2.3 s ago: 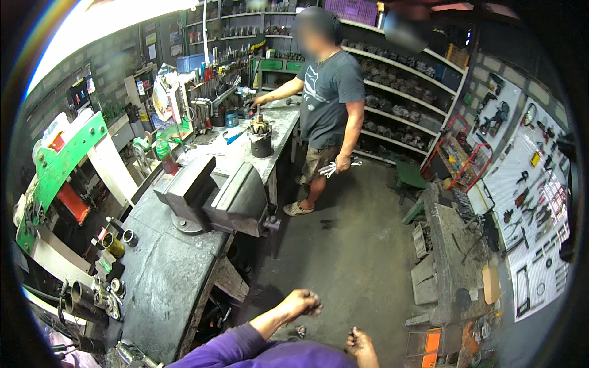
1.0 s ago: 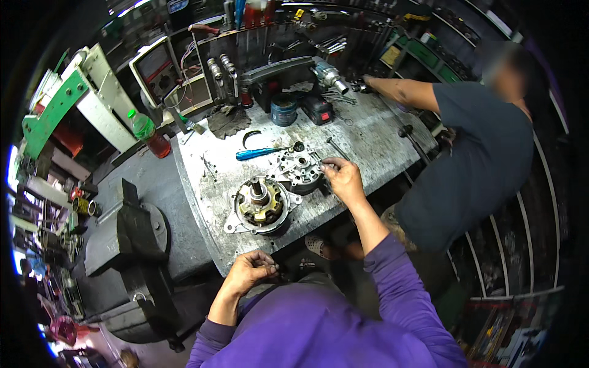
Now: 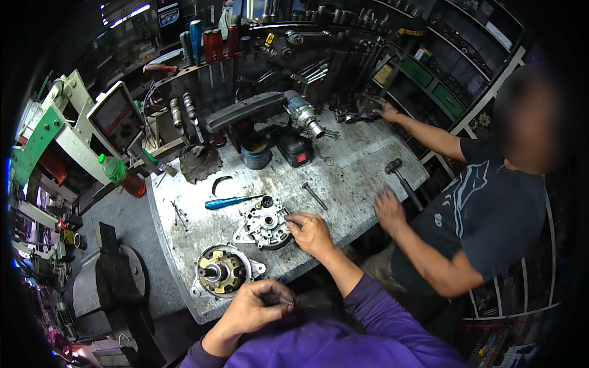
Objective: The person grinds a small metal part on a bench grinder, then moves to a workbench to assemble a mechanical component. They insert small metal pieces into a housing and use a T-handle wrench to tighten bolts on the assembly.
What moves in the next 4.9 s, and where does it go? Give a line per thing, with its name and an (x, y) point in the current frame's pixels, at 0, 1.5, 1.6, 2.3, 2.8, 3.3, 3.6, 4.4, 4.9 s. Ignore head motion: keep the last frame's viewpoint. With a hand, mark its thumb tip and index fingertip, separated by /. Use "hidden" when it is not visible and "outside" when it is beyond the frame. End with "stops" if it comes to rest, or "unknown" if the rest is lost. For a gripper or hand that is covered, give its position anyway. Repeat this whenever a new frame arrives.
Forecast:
handful of small metal nuts: hidden (317, 222) (321, 228) hidden hidden hidden hidden (326, 211) (326, 212)
small ground metal part: (293, 303) (298, 233) (284, 218) hidden hidden hidden hidden hidden hidden
left hand: (287, 309)/(290, 298) (299, 237)/(294, 230) (284, 224)/(280, 218) (266, 213)/(264, 209) (268, 215)/(268, 211) (264, 219)/(266, 209) (267, 215)/(267, 211) stops
right hand: (287, 223)/(287, 218) (309, 215)/(305, 213) (318, 225)/(311, 220) (323, 205)/(318, 204) (322, 208)/(317, 207) (320, 207)/(315, 206) (320, 208)/(315, 208) (317, 205)/(309, 205) (318, 206)/(310, 206)

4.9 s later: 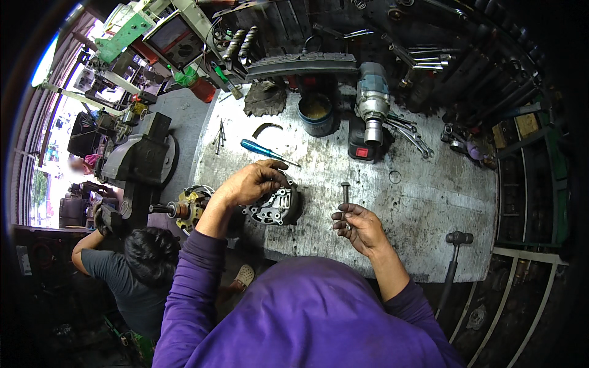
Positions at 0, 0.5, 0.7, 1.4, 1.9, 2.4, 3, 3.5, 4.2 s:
handful of small metal nuts: (349, 226) (352, 231) (348, 234) (339, 250) (334, 231) (311, 231) (277, 229) (269, 244) (248, 250)
left hand: (281, 188)/(285, 185) (279, 185)/(289, 179) (278, 185)/(294, 174) (275, 226)/(272, 163) (288, 237)/(252, 188) (257, 226)/(271, 218) (270, 209)/(294, 210) (260, 220)/(292, 226) (246, 232)/(269, 235)
right hand: (346, 215)/(339, 207) (351, 221)/(345, 211) (348, 225)/(344, 213) (337, 234)/(332, 227) (331, 227)/(326, 219) (293, 224)/(292, 224) (299, 233)/(284, 214) (292, 239)/(294, 230) (302, 224)/(302, 217)

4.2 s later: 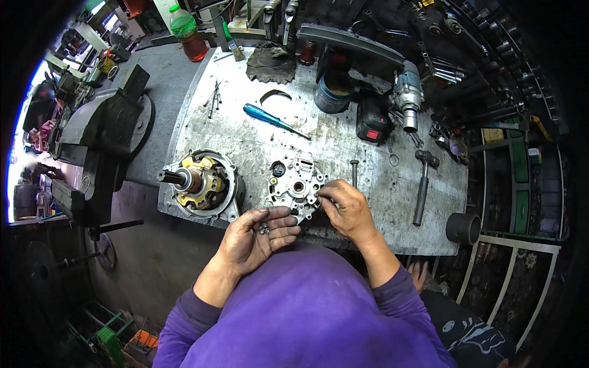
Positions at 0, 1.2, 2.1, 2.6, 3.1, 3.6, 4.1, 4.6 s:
handful of small metal nuts: (263, 229) (275, 224) hidden hidden hidden hidden hidden hidden
left hand: (260, 209)/(287, 211) (260, 196)/(303, 202) (268, 213)/(279, 220) (273, 206)/(285, 212) (281, 202)/(292, 205) (280, 201)/(292, 205) (277, 203)/(289, 208) (269, 213)/(282, 217)
right hand: (321, 199)/(321, 191) (304, 225)/(302, 214) (311, 212)/(307, 203) (310, 207)/(309, 197) (313, 209)/(312, 200) (312, 210)/(312, 200) (310, 207)/(311, 198) (307, 211)/(305, 202)

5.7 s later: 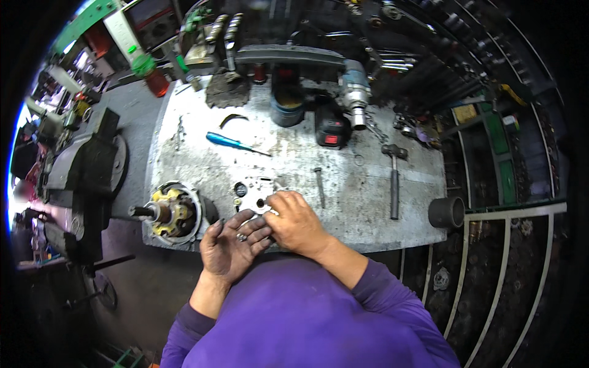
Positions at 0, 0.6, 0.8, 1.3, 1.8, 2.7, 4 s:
handful of small metal nuts: (242, 236) (253, 242) (259, 250) (256, 255) (247, 251) (231, 255) (236, 253)
left hand: (214, 221)/(251, 211) (219, 219)/(269, 211) (229, 222)/(277, 224) (235, 228)/(276, 230) (240, 231)/(267, 233) (227, 237)/(249, 238) (232, 235)/(255, 235)
right hand: (271, 225)/(271, 217) (267, 246)/(260, 236) (266, 254)/(261, 244) (265, 260)/(265, 249) (260, 224)/(260, 215) (242, 200)/(252, 194) (247, 210)/(255, 200)

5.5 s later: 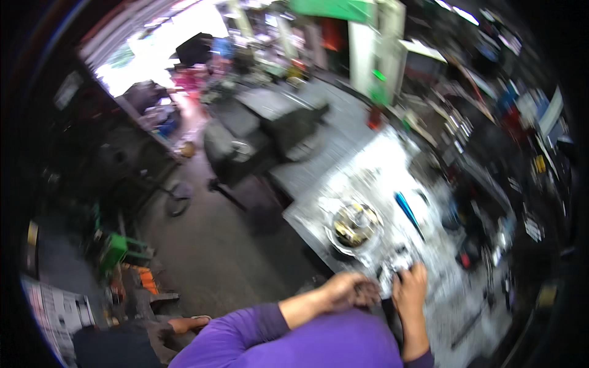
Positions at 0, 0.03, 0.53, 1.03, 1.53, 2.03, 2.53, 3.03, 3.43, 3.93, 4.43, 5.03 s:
left hand: (365, 277)/(376, 285) (365, 275)/(377, 282) (357, 263)/(368, 272) (362, 266)/(373, 274) (367, 263)/(378, 272) (367, 264)/(378, 273) (361, 264)/(371, 272) (350, 270)/(356, 269) (340, 273)/(348, 268) (347, 260)/(351, 258) (348, 262)/(352, 259) (349, 265)/(354, 263)
right hand: (394, 278)/(397, 275) (395, 277)/(399, 274) (398, 273)/(404, 269) (396, 274)/(401, 274) (395, 274)/(401, 272) (395, 275)/(401, 274) (391, 275)/(398, 277) (387, 273)/(394, 273) (385, 271)/(389, 273) stops

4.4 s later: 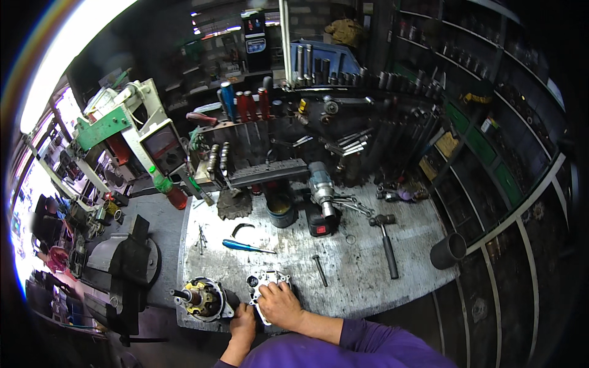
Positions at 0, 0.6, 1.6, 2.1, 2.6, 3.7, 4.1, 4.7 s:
T-handle socket wrench: hidden hidden hidden hidden hidden (375, 123) (414, 163) (354, 268)
left hand: (250, 316)/(251, 312) (254, 317)/(255, 312) (243, 362)/(237, 361) (254, 364)/(250, 365) (256, 363)/(252, 365) outside outside (266, 329)/(250, 312)
right hand: (262, 303)/(266, 302) (264, 304)/(270, 302) (361, 127)/(364, 134) (362, 124)/(358, 127) (367, 123)/(364, 127) (383, 119)/(381, 115) (437, 139)/(418, 128) (343, 269)/(345, 265)

